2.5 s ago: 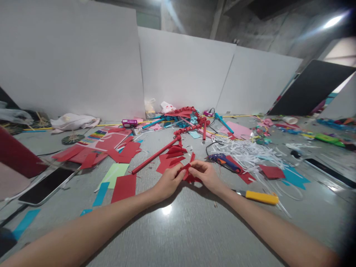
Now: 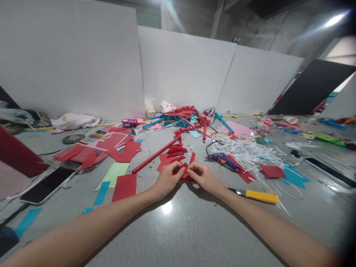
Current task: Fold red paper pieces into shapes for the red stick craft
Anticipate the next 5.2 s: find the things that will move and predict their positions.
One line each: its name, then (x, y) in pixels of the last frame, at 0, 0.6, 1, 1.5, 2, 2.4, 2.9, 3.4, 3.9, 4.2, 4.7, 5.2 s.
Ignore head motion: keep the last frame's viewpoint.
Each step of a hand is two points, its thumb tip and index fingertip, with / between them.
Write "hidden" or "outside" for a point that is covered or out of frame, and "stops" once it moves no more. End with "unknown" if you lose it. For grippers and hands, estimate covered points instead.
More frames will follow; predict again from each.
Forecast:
folded red paper piece: (185, 171) (184, 182) stops
right hand: (188, 170)/(189, 175) (189, 170)/(193, 178) (189, 172)/(193, 179) (187, 175)/(191, 183) stops

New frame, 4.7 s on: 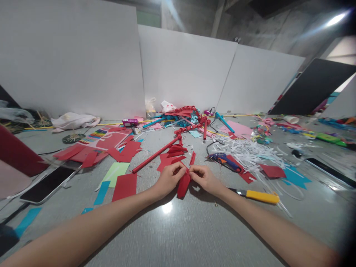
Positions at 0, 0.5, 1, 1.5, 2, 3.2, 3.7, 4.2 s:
folded red paper piece: (184, 184) (184, 184) (184, 186) (184, 185) (184, 186) (185, 181) (188, 175) (187, 172)
left hand: (187, 168)/(186, 175) (186, 168)/(183, 179) (187, 170)/(184, 179) (188, 170)/(185, 179) (187, 171)/(184, 179) (192, 174)/(188, 180) (190, 170)/(186, 178) (184, 164)/(185, 170)
right hand: (189, 173)/(192, 180) (188, 175)/(193, 182) (189, 176)/(193, 183) (189, 174)/(193, 181) (189, 175)/(194, 181) (190, 170)/(193, 178) (192, 166)/(190, 169) (191, 169)/(187, 168)

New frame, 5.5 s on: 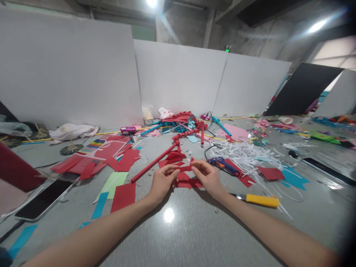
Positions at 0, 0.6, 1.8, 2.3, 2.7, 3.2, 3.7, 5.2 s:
left hand: (180, 169)/(180, 168) (175, 165)/(174, 170) (176, 172)/(180, 173) (178, 170)/(178, 168) (177, 167)/(175, 167) (179, 168)/(176, 165) stops
right hand: (192, 168)/(191, 165) (190, 171)/(188, 172) (193, 168)/(190, 168) (190, 172)/(189, 173) (190, 173)/(189, 174) (190, 172)/(189, 174) (191, 171)/(190, 172) (193, 170)/(191, 168)

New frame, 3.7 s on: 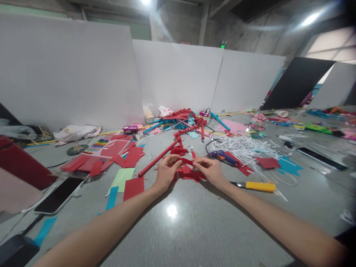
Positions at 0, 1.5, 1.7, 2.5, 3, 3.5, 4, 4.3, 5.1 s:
right hand: (195, 164)/(193, 165) (196, 163)/(194, 161) (196, 163)/(195, 162) (198, 162)/(197, 160) (201, 160)/(200, 158) (199, 161)/(198, 160) (199, 159)/(199, 160) (194, 160)/(196, 162) (198, 159)/(194, 159)

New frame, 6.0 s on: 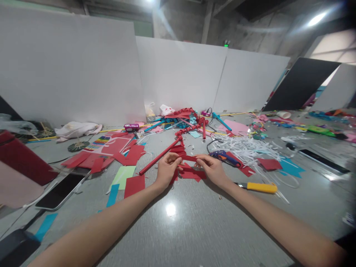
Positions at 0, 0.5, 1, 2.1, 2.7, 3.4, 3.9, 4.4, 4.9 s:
left hand: (183, 158)/(179, 157) (183, 159)/(181, 158) (182, 158)/(180, 158) (181, 157)/(179, 151) (181, 157)/(181, 155) (182, 156)/(181, 155) (182, 158)/(182, 157) (185, 160)/(185, 158) (190, 163)/(190, 172)

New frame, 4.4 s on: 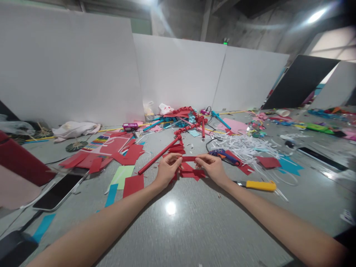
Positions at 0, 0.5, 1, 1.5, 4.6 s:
folded red paper piece: (189, 159) (190, 164) (190, 164) (190, 164) (180, 164)
left hand: (184, 159)/(184, 157) (189, 162)/(189, 171) (188, 161)/(190, 169) (188, 163)/(192, 164) (171, 153)/(170, 160)
right hand: (197, 160)/(195, 160) (196, 163)/(195, 160) (197, 163)/(195, 161) (197, 163)/(195, 162) (185, 167)/(185, 167)

